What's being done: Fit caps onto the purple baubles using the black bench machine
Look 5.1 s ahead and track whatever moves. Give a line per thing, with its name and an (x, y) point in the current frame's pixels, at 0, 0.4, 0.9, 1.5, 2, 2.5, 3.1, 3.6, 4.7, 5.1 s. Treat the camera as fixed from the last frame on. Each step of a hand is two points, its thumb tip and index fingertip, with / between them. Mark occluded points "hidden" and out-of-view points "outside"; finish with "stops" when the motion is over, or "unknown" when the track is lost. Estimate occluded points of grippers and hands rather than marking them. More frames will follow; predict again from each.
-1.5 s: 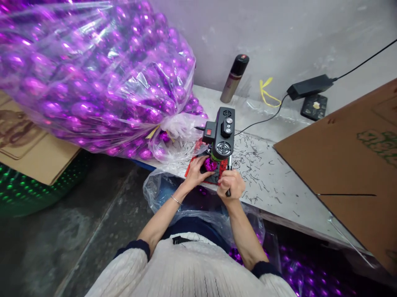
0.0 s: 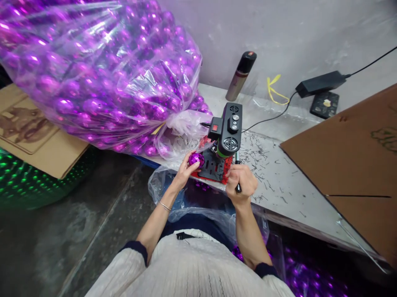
black machine lever handle: (238, 183) (237, 183) (237, 183) (234, 184) (233, 184) (243, 181) (237, 183) (235, 182) (246, 180) (244, 181)
purple bauble: (197, 161) (211, 163) (214, 163) (215, 163) (215, 163) (215, 164) hidden hidden hidden hidden
left hand: (198, 162)/(196, 150) (216, 170)/(210, 155) (218, 169)/(214, 155) (221, 170)/(214, 156) (220, 170)/(214, 156) (218, 172)/(214, 157) (177, 137)/(178, 130) unknown
right hand: (232, 172)/(226, 178) (230, 173)/(225, 178) (230, 174)/(225, 178) (228, 179)/(222, 180) (229, 181)/(222, 181) (235, 169)/(228, 176) (231, 172)/(225, 180) (230, 173)/(224, 180) (239, 166)/(233, 173) (237, 168)/(230, 174)

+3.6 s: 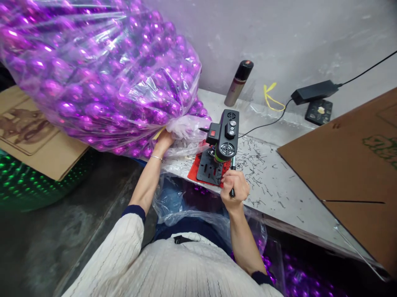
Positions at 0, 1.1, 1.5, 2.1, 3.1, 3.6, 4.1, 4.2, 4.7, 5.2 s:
black machine lever handle: (233, 186) (242, 184) (241, 185) (231, 188) (240, 184) (234, 186) (233, 186) (233, 187) (240, 185) (245, 181)
purple bauble: hidden (209, 163) (213, 166) (213, 167) (212, 183) hidden hidden hidden hidden hidden
purple bauble: hidden hidden hidden hidden hidden hidden hidden (182, 142) (197, 166) (202, 162)
right hand: (228, 177)/(221, 184) (236, 171)/(230, 177) (234, 173)/(228, 178) (226, 183)/(221, 184) (234, 173)/(227, 180) (230, 176)/(224, 183) (228, 177)/(222, 184) (228, 177)/(223, 184) (233, 172)/(227, 180) (237, 166)/(231, 175)

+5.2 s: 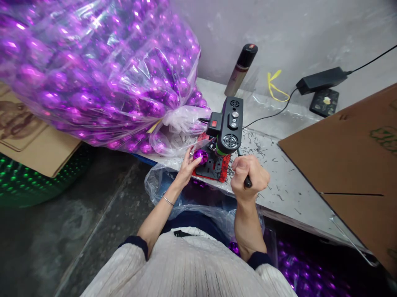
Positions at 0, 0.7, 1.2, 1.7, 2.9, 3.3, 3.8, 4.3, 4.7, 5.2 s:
black machine lever handle: (246, 177) (244, 179) (243, 180) (239, 182) (229, 181) (242, 177) (233, 181) stops
purple bauble: (200, 157) (209, 158) (212, 160) (213, 160) (212, 160) (211, 161) hidden hidden hidden hidden
left hand: (201, 158)/(198, 149) (211, 164)/(206, 152) (215, 169)/(210, 152) (215, 170)/(211, 152) (213, 168)/(210, 152) (213, 169)/(209, 152) (197, 162)/(200, 153) (198, 129)/(199, 127) (201, 132)/(198, 126) (193, 164)/(193, 156)
right hand: (238, 161)/(232, 170) (236, 164)/(230, 172) (235, 165)/(229, 173) (233, 169)/(227, 176) (224, 178)/(219, 179) (235, 166)/(227, 172) (229, 171)/(222, 179) stops

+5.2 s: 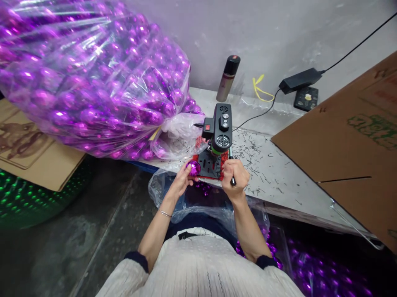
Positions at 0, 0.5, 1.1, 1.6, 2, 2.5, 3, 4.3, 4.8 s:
purple bauble: (193, 168) (200, 162) (211, 159) (212, 161) (211, 161) (212, 161) (212, 161) hidden hidden
left hand: (194, 165)/(193, 159) (200, 162)/(195, 153) (214, 166)/(208, 153) stops
right hand: (227, 166)/(223, 174) (232, 161)/(225, 169) (230, 161)/(226, 168) (229, 163)/(224, 169) (225, 171)/(220, 175) (224, 175)/(219, 177) (224, 175)/(219, 177) (227, 167)/(221, 175) (227, 168)/(221, 175)

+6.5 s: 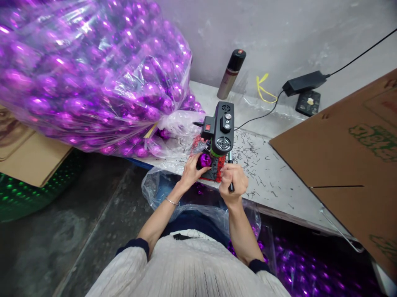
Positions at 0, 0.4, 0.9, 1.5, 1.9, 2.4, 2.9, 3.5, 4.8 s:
black machine lever handle: (231, 181) (232, 181) (227, 183) (226, 183) (220, 181) (232, 181) (230, 181) (233, 182) (227, 182)
purple bauble: (205, 161) (210, 161) (209, 162) (209, 161) (208, 162) (208, 183) hidden hidden hidden
purple bauble: hidden hidden hidden hidden hidden hidden hidden (194, 159) (208, 161)
left hand: (210, 167)/(204, 152) (213, 168)/(208, 152) (213, 169)/(207, 153) (213, 170)/(207, 154) (213, 169)/(207, 154) (209, 197)/(211, 181) (171, 137)/(169, 132) (192, 159)/(192, 153) (210, 169)/(205, 155)
right hand: (226, 171)/(219, 177) (226, 172)/(219, 177) (224, 175)/(217, 179) (223, 179)/(217, 180) (219, 178)/(214, 180) (228, 169)/(221, 176) (225, 172)/(219, 179) (227, 170)/(221, 178) (223, 177)/(217, 179)

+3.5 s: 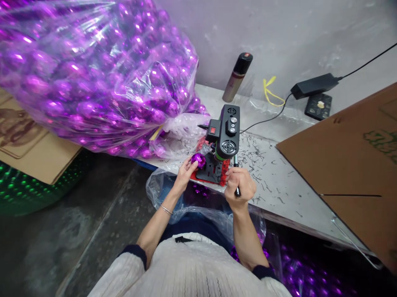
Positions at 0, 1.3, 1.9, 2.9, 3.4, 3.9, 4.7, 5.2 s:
purple bauble: (198, 162) (212, 164) (213, 164) (203, 205) hidden hidden hidden hidden
left hand: (196, 161)/(196, 155) (214, 172)/(209, 158) (214, 171)/(209, 158) (205, 194)/(206, 181) (159, 140)/(162, 137) (178, 133)/(174, 130) (209, 167)/(202, 155) (216, 171)/(211, 156)
right hand: (231, 174)/(225, 182) (227, 181)/(221, 183) (228, 182)/(221, 182) (231, 175)/(224, 182) stops

